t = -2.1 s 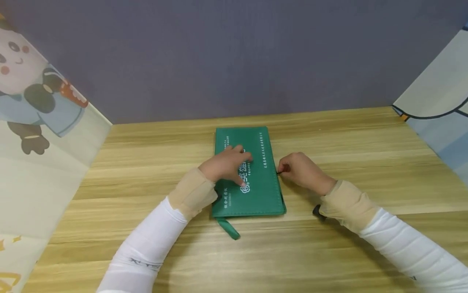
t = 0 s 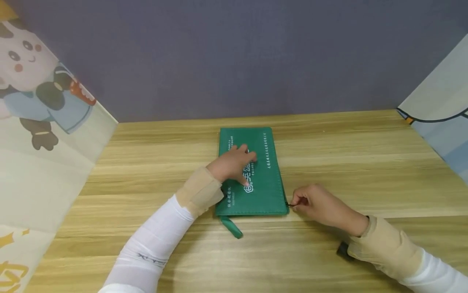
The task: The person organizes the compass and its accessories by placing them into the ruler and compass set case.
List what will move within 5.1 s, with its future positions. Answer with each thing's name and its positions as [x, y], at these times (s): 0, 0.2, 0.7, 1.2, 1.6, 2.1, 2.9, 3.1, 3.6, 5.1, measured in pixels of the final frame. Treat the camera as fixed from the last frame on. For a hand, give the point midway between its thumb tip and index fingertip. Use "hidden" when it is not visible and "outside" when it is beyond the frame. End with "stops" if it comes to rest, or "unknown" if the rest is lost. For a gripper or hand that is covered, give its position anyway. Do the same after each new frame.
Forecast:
right hand: [298, 211] [298, 213] [295, 219] [286, 225] [284, 228] [273, 231] [255, 231] [252, 230] [242, 230] [228, 229]

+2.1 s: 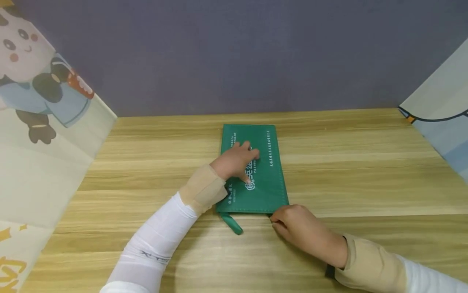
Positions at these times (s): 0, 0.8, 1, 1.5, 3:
right hand: [274, 228] [257, 228] [253, 228] [244, 228] [230, 226]

